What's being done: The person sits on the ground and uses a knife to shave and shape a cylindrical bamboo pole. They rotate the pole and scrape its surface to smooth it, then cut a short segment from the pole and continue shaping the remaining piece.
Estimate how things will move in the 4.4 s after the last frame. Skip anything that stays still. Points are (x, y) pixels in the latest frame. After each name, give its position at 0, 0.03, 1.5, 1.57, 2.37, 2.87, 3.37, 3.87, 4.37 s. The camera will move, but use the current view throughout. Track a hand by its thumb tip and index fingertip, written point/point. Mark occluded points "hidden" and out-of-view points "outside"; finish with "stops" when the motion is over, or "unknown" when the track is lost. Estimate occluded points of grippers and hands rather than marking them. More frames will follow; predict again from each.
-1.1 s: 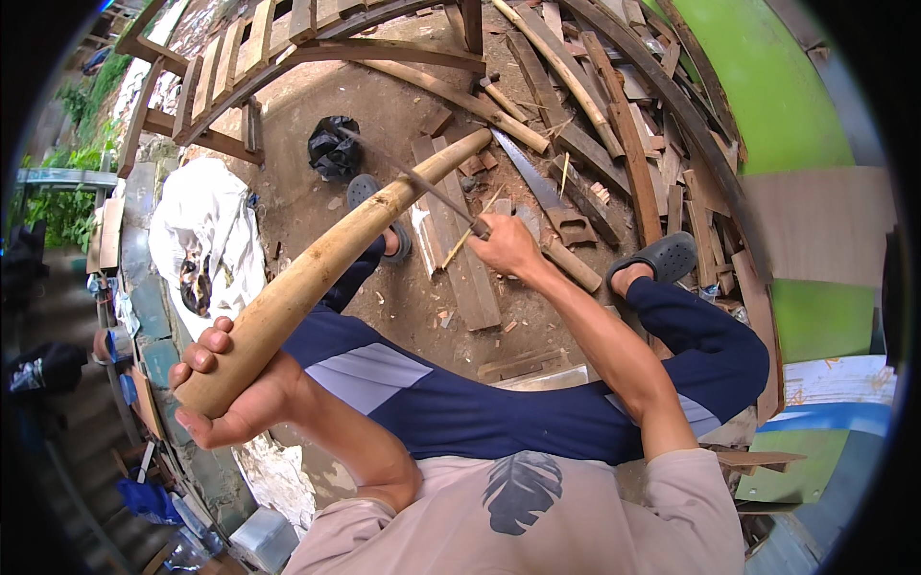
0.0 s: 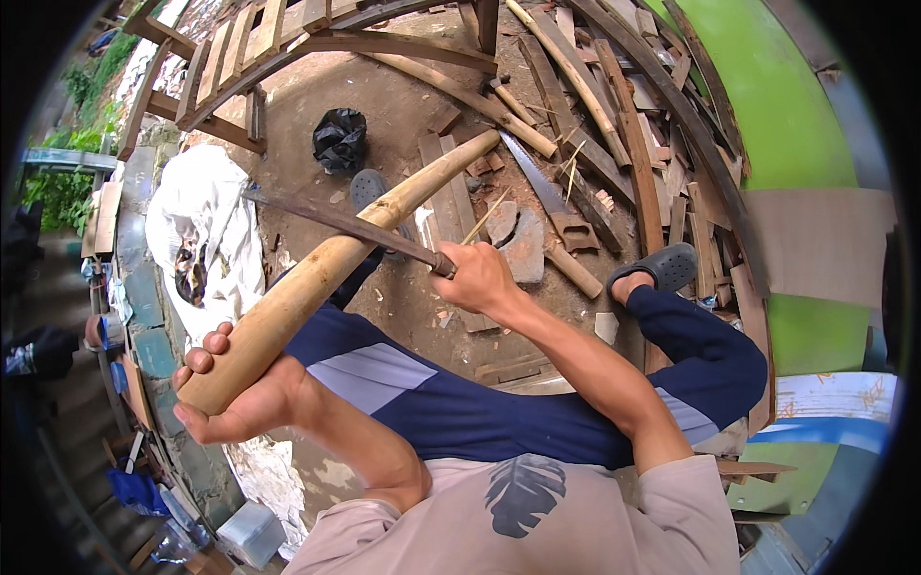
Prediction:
long hollow bamboo pole: (340, 253) (340, 252) (232, 278) (235, 271) (445, 182) (493, 190) (398, 176) (473, 255) (487, 209)
long dark machete knife: (353, 227) (358, 223) (400, 91) (403, 84) (555, 207) (561, 232) (533, 83) (588, 155) (568, 160)
left hand: (170, 409)/(185, 365) (172, 409)/(186, 367) (98, 540)/(61, 464) unknown
right hand: (448, 260)/(458, 260) (452, 258)/(462, 259) (449, 180)/(470, 161) (449, 178)/(471, 162) (566, 242)/(575, 237) (572, 270)/(583, 266) (542, 168)/(550, 169) (573, 217)/(580, 217) (559, 221)/(568, 223)

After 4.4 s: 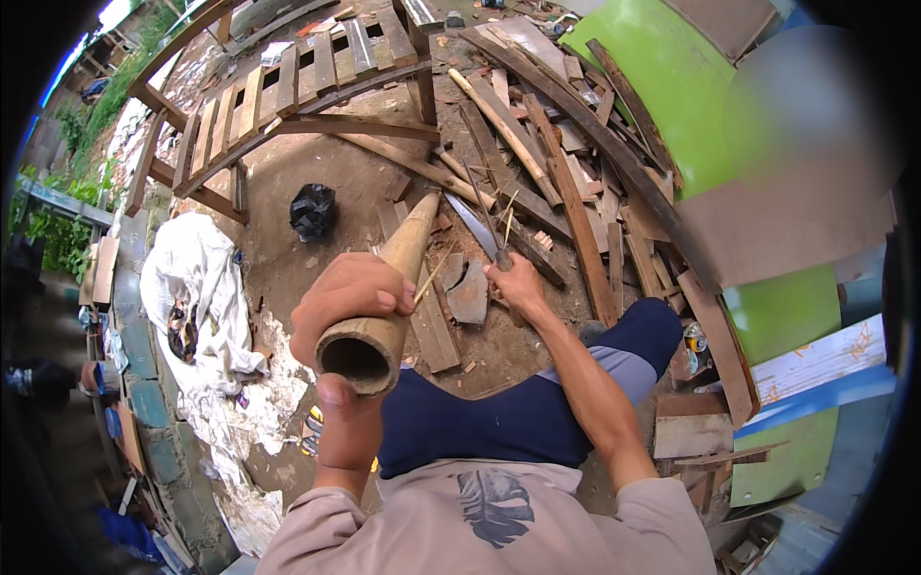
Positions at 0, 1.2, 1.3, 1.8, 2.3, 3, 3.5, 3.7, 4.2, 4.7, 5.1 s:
long hollow bamboo pole: (397, 259) (447, 353) (451, 363) (449, 385) (445, 375) (442, 351) (437, 357) (448, 344) (482, 308) (481, 304) (501, 304)
long dark machete knife: (485, 216) (556, 398) (558, 403) (561, 406) (568, 453) (559, 424) (496, 392) (518, 326) (545, 295) (572, 328) (631, 319)
small slatted wooden stool: hidden (492, 457) (494, 462) (494, 455) (505, 503) stops
left hand: (327, 396)/(384, 301) (464, 486)/(459, 468) (469, 499)/(463, 479) (466, 483)/(438, 465) (473, 518)/(460, 508) (467, 483)/(437, 469) (441, 459)/(473, 468) (433, 428)/(484, 432) (481, 373)/(539, 395) (486, 364)/(539, 377) (515, 394)/(507, 369)
right hand: (484, 268)/(494, 269) (548, 450)/(567, 440) (549, 451)/(569, 442) (547, 446)/(563, 440) (555, 494)/(572, 486) (549, 469)/(561, 460) (509, 450)/(521, 441) (526, 387)/(538, 384) (543, 387)/(543, 375) (537, 437)/(541, 403) (557, 423)/(571, 398)

